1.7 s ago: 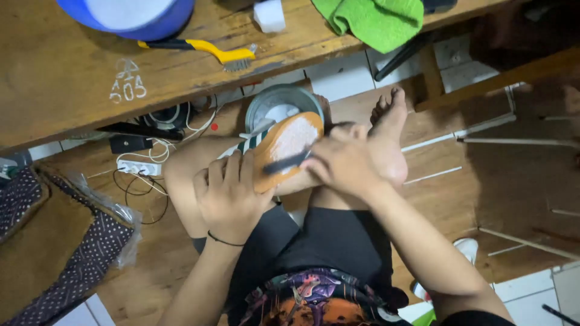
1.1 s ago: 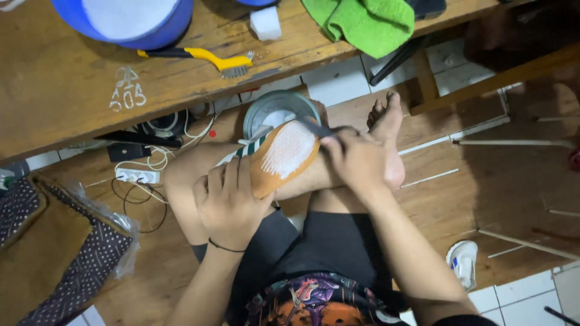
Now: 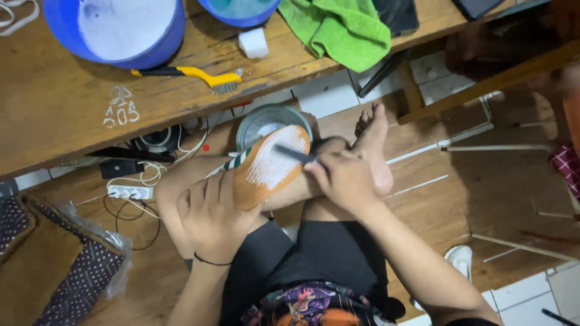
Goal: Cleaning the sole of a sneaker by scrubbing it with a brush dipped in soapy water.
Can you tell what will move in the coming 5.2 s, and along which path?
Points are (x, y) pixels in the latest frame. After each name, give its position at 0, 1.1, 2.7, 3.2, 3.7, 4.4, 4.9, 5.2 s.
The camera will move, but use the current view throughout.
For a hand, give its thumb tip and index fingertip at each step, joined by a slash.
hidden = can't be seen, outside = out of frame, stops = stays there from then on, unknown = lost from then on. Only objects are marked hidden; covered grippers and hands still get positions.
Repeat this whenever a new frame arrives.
green-striped sneaker with gum sole: (260, 168) (254, 173) (228, 174) (227, 172) (230, 177) (239, 177) stops
black scrubbing brush: (304, 158) (317, 136) outside outside outside outside outside outside
left hand: (256, 188)/(231, 172) (253, 189)/(228, 177) (235, 193)/(203, 174) (235, 191)/(202, 171) (237, 197)/(204, 175) (245, 200)/(211, 179) stops
right hand: (307, 167)/(316, 165) (317, 142)/(331, 136) outside outside outside outside outside outside

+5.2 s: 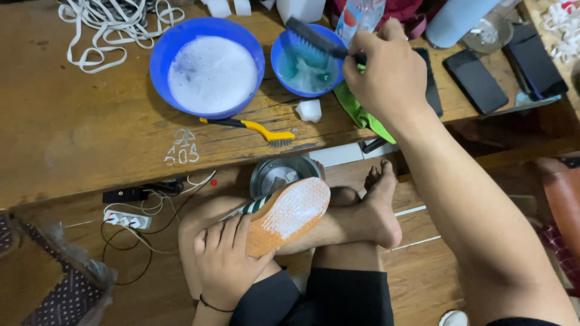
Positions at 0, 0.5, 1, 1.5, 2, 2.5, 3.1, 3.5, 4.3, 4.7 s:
black scrubbing brush: (332, 48) (329, 140) (319, 212) (317, 219) (319, 220) (321, 215) (337, 181) (322, 203) (336, 182) (302, 214)
left hand: (273, 241)/(247, 218) (269, 242)/(244, 214) (281, 231)/(250, 216) (275, 229)/(255, 220) (275, 230)/(254, 220) (279, 233)/(251, 220) (278, 230)/(253, 219) stops
right hand: (351, 58)/(353, 52) (365, 163)/(355, 159) (341, 219)/(337, 223) (340, 218)/(338, 216) (337, 213)/(334, 216) (337, 209)/(338, 216) (349, 186)/(351, 185) (338, 204)/(343, 208) (349, 188)/(352, 187) (321, 213)/(324, 214)

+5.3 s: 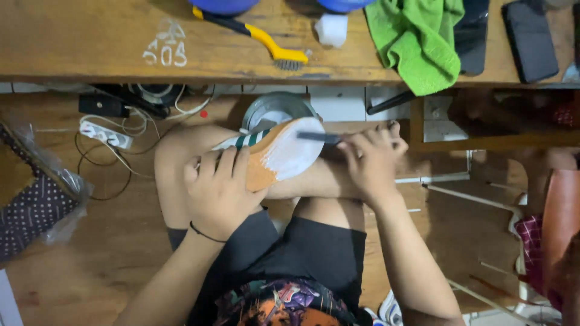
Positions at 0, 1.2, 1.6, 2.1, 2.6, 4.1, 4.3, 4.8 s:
black scrubbing brush: (330, 139) (309, 150) (322, 136) (315, 141) (332, 129) (300, 147) (294, 164) (304, 171)
right hand: (341, 145)/(344, 144) (328, 155)/(331, 158) (331, 144)/(336, 147) (328, 142)/(331, 144) (338, 133)/(340, 131) (314, 157)/(317, 157) (309, 168)/(312, 166) (314, 169)/(321, 168)

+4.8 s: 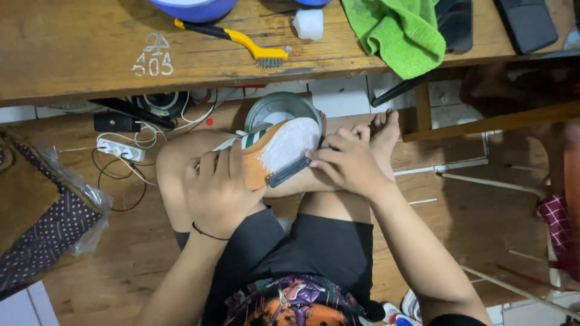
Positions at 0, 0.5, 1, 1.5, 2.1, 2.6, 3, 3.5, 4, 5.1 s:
black scrubbing brush: (300, 167) (301, 165) (299, 154) (302, 133) (297, 160) (300, 136) (296, 160) (309, 164) (316, 153) (336, 125)
right hand: (310, 163)/(317, 162) (311, 159)/(319, 160) (307, 148)/(313, 151) (314, 133)/(321, 130) (302, 155)/(310, 154) (307, 138)/(313, 139) (303, 157)/(307, 154) (317, 162)/(318, 159) (318, 153)/(321, 147) (337, 134)/(344, 128)

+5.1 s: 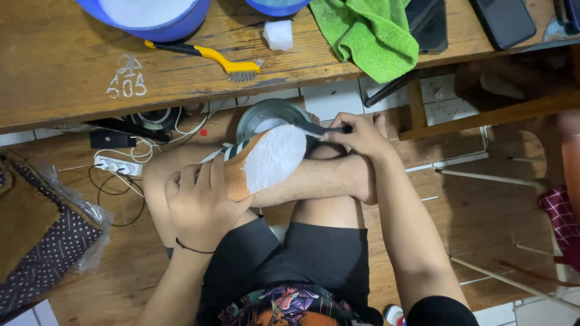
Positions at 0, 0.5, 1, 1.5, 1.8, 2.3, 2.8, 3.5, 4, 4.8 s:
black scrubbing brush: (323, 130) (319, 140) (312, 142) (297, 140) (305, 129) (318, 125) (316, 132) (311, 138) (278, 238) (251, 230)
left hand: (240, 177)/(221, 157) (241, 178)/(220, 157) (244, 179)/(222, 158) (246, 176)/(222, 157) (244, 175)/(221, 155) (242, 176)/(221, 157) (241, 174)/(221, 159) (250, 188)/(218, 155) (235, 192)/(223, 162) (235, 184)/(216, 154)
right hand: (324, 139)/(330, 132) (320, 138)/(324, 138) (308, 140)/(319, 140) (295, 137)/(314, 136) (309, 128)/(331, 130) (323, 125)/(340, 128) (313, 134)/(332, 131) (311, 138)/(333, 143) (260, 253)/(263, 245) (255, 239)/(262, 235)

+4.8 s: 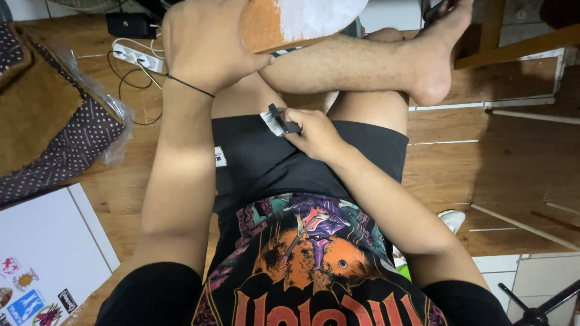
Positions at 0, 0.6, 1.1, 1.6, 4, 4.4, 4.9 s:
green-striped sneaker with gum sole: (285, 18) (280, 27) (273, 24) (265, 20) hidden hidden hidden
black scrubbing brush: (280, 122) (285, 119) (297, 114) (425, 51) (253, 150) (261, 141) (321, 91)
left hand: (271, 52)/(253, 3) (269, 52)/(235, 20) unknown
right hand: (283, 133)/(291, 128) (286, 130)/(296, 130) (289, 126)/(281, 127) (350, 73)/(380, 83) (260, 171)/(259, 165) (259, 164)/(257, 161) (283, 127)/(283, 123)

